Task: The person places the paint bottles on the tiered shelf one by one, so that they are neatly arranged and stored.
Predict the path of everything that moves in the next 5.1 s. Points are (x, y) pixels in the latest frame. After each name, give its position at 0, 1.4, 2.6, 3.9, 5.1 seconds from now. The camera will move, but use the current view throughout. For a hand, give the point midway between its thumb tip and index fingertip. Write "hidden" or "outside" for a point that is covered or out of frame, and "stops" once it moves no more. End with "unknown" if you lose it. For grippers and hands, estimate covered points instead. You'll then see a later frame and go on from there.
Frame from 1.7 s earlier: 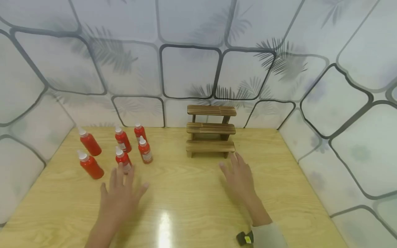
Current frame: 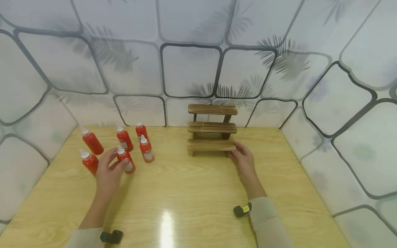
red paint bottle: (125, 161) (142, 145) (204, 108) (229, 96) (231, 100)
left hand: (123, 152) (140, 137) (205, 94) (233, 85) (217, 104)

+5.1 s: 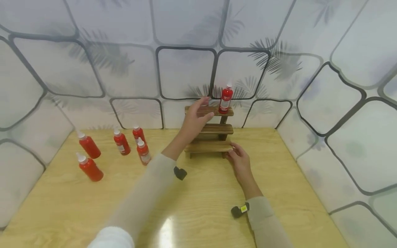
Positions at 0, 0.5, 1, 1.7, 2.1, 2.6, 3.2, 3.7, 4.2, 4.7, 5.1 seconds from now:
red paint bottle: (143, 152) (143, 152) (143, 152) (148, 159) (148, 159) (147, 158) (147, 156) (162, 151) (185, 134) (205, 113) (209, 98)
left hand: (211, 105) (192, 129) (155, 146) (144, 152) (146, 153) (147, 152) (146, 150) (160, 143) (185, 125) (205, 103) (210, 88)

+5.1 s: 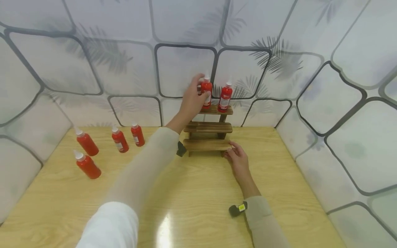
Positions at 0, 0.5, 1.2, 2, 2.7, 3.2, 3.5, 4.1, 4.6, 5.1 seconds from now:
left hand: (208, 84) (212, 86) (212, 87) (175, 103) (121, 125) (74, 140) (73, 152) (82, 155) (85, 156) (87, 154)

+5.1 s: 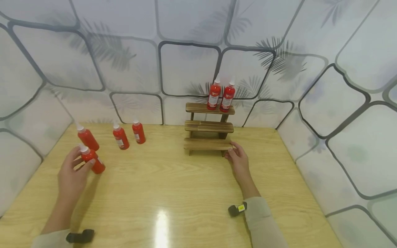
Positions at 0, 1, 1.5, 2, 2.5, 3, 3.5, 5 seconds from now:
red paint bottle: (92, 161) (132, 153) (159, 143) (185, 120) (198, 98) (201, 96) stops
left hand: (88, 151) (131, 145) (160, 135) (186, 112) (201, 89) (204, 85) (203, 83) (129, 117)

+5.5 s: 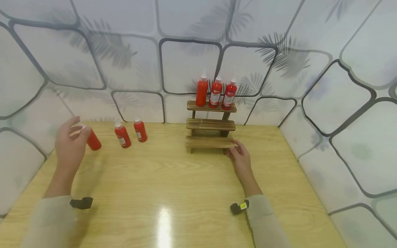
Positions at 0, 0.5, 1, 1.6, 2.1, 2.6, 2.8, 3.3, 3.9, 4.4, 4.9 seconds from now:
red paint bottle: (92, 139) (92, 139) (90, 138) (90, 138) (96, 136) (120, 135) (129, 136) (153, 137) (194, 127) (218, 118) (227, 114)
left hand: (86, 121) (79, 128) (86, 128) (88, 130) (93, 128) (118, 129) (129, 130) (152, 131) (195, 121) (220, 112) (229, 107)

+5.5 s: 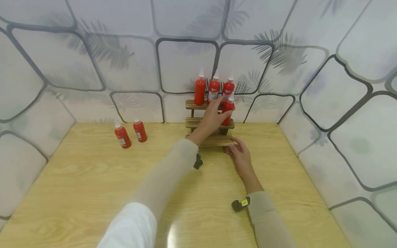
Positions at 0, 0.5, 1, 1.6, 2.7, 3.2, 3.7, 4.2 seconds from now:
red paint bottle: (123, 136) (123, 136) (123, 136) (123, 136) (121, 136) (122, 135) (127, 136) (145, 132)
left hand: (229, 104) (213, 113) (175, 123) (127, 131) (120, 129) (119, 129) (125, 128) (145, 125)

